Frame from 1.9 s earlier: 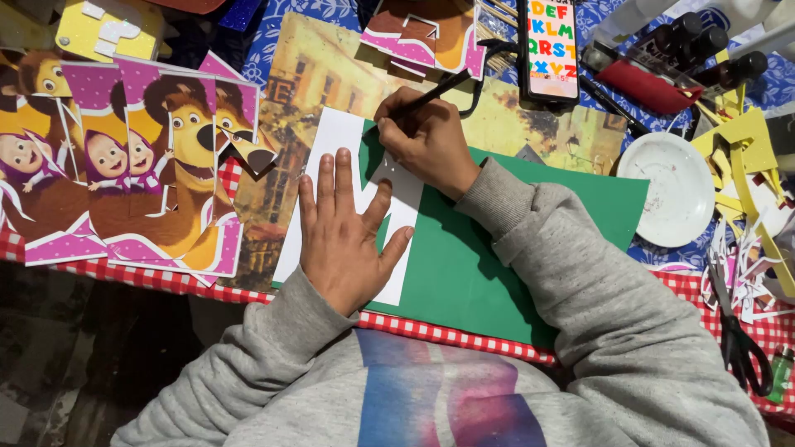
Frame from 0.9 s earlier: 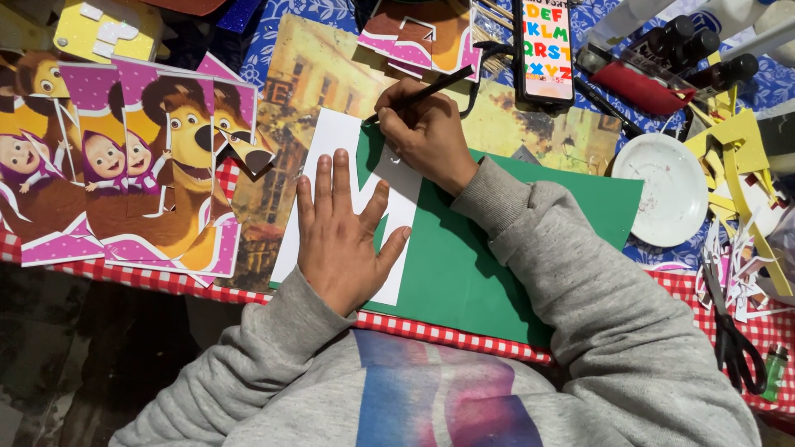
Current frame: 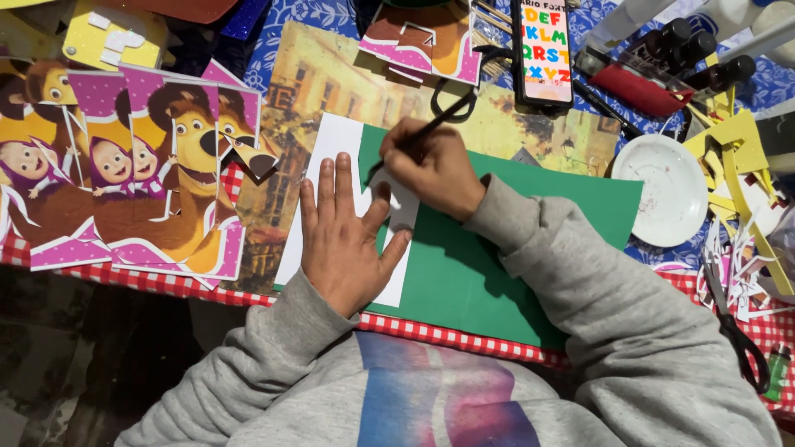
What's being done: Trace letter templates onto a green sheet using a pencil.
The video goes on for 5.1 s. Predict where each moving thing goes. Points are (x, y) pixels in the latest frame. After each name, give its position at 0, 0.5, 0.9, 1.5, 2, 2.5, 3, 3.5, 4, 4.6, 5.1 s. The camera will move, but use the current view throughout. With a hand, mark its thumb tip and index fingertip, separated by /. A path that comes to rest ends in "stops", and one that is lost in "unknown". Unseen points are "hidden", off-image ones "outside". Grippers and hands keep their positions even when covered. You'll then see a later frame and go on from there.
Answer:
black pencil: (425, 132) (411, 144) (416, 132) (427, 110) (427, 113) (437, 97) (446, 94) (486, 119) (484, 115) (471, 117) (464, 142)
left hand: (405, 234)/(385, 191) (405, 235)/(387, 198) (405, 232)/(384, 208) (405, 232)/(387, 181) (405, 232)/(387, 181) (405, 232)/(390, 176) (404, 231)/(389, 176) (401, 228)/(396, 175) (397, 224)/(404, 153) (390, 228)/(405, 135) (390, 224)/(404, 133)
right hand: (389, 155)/(387, 153) (381, 173)/(380, 174) (384, 163)/(384, 164) (396, 140)/(395, 142) (396, 144)/(396, 144) (405, 116)/(406, 118) (412, 107)/(409, 110) (445, 131)/(446, 131) (447, 120)/(447, 120) (438, 122)/(439, 119) (432, 154)/(432, 147)

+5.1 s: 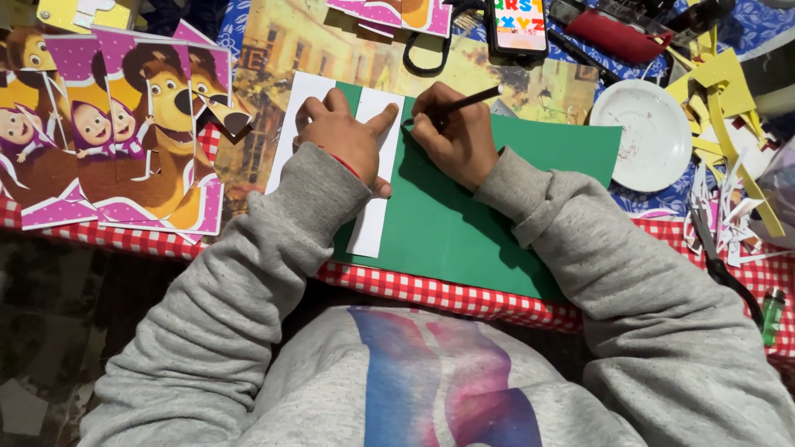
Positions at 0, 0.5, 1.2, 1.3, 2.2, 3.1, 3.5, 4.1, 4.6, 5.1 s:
black pencil: (451, 107) (447, 151) (447, 152) (446, 156) (430, 237) (425, 254) (457, 234) (417, 240) (417, 242) (440, 240)
left hand: (384, 197)/(392, 105) (383, 196)/(390, 104) (375, 212)/(387, 107) (375, 213)/(386, 107) (363, 223)/(387, 107) (373, 225)/(386, 123) (368, 234)/(383, 123) stops
right hand: (420, 121)/(420, 115) (411, 166)/(410, 162) (412, 168)/(412, 163) (412, 171)/(410, 167) (402, 245)/(397, 238) (403, 264)/(396, 246) (425, 223)/(402, 211) (387, 247)/(384, 241) (386, 248)/(387, 245) (410, 245)/(407, 244)

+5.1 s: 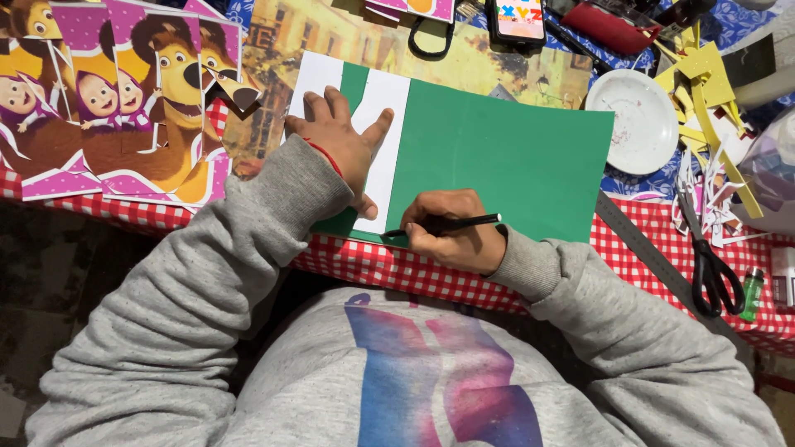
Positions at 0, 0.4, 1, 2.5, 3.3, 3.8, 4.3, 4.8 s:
black pencil: (442, 226) (420, 225) (429, 229) (422, 222) (448, 206) (411, 188) (405, 192) (416, 168)
left hand: (371, 222)/(389, 109) (371, 223)/(389, 110) (371, 224)/(389, 109) (375, 249)/(380, 221) (379, 284)/(377, 227) (417, 292)/(380, 250) (417, 293)/(386, 282) (418, 294)/(377, 235)
right hand: (412, 231)/(409, 230) (392, 229)/(388, 226) (398, 234)/(397, 230) (401, 241)/(404, 217) (431, 192)/(401, 198) (384, 214)/(383, 211) (380, 219)/(378, 214) (387, 191)/(388, 188)

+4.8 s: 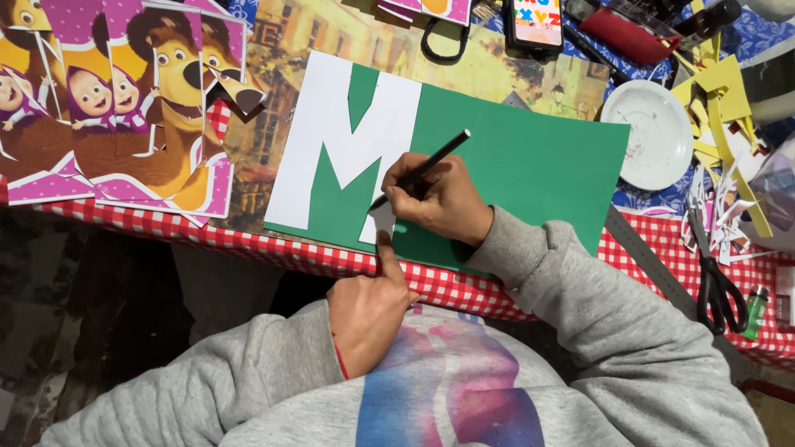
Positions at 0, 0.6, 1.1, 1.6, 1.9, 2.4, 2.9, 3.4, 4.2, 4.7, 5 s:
black pencil: (420, 170) (432, 141) (440, 127) (416, 153) (413, 155) (444, 162) (445, 161) (418, 166) (428, 153) (447, 140) (454, 137)
left hand: (417, 297)/(376, 236) (416, 297)/(379, 234) (415, 296)/(380, 236) (419, 296)/(380, 238) (348, 177)/(359, 162) (340, 181)/(387, 152) (349, 188)/(391, 159) (350, 191)/(392, 158) stops
right hand: (389, 193)/(390, 190) (399, 160)/(400, 158) (408, 139)/(409, 137) (399, 167)/(396, 150) (393, 170)/(393, 152) (414, 168)/(417, 150) (437, 142)/(416, 174) (389, 185)/(389, 180) (399, 171)/(402, 173) (420, 151)/(424, 150) (430, 148)/(430, 146)

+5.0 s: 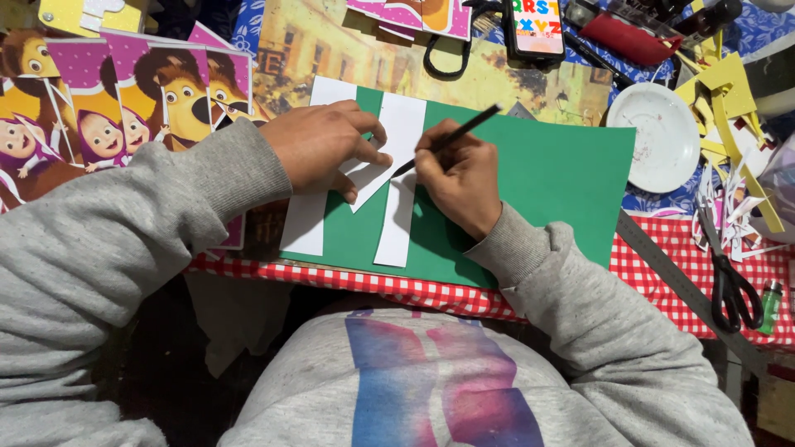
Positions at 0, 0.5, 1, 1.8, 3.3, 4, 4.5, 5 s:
black pencil: (445, 142) (419, 166) (407, 172) (422, 162) (382, 203) (362, 280) (407, 247) (355, 247)
left hand: (347, 200)/(392, 165) (346, 199)/(385, 169) (305, 223)/(308, 169) (301, 242)/(321, 162) (301, 242)/(326, 164) (301, 242)/(328, 162) (302, 241)/(324, 162) (301, 236)/(322, 162)
right hand: (422, 154)/(422, 152) (388, 180)/(396, 164) (380, 187)/(391, 169) (388, 176)/(395, 164) (355, 199)/(360, 190) (342, 278)/(351, 262) (372, 231)/(365, 216) (333, 263)/(322, 254)

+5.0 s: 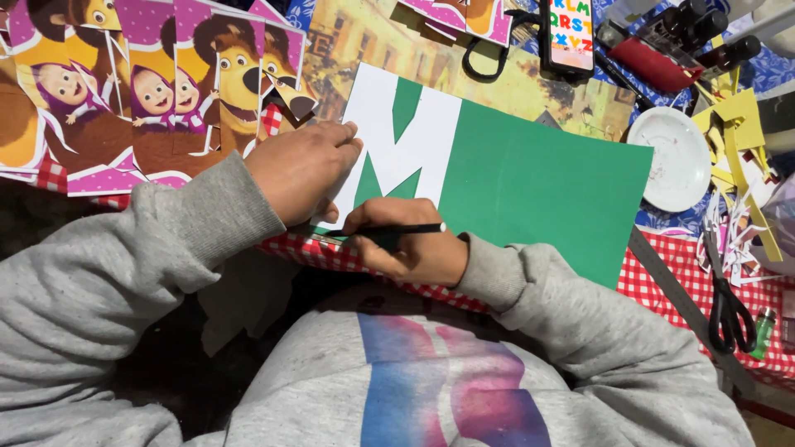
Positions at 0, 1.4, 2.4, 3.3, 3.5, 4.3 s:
black pencil: (385, 230) (398, 227) (432, 149) (432, 153) (434, 157) (437, 162)
left hand: (327, 213)/(357, 142) (329, 221)/(361, 141) (326, 223)/(372, 135) stops
right hand: (362, 244)/(352, 233) (372, 237)/(367, 229) (399, 159)/(399, 154) (402, 166)/(402, 162) (407, 172)/(405, 169) (415, 180)/(409, 181)

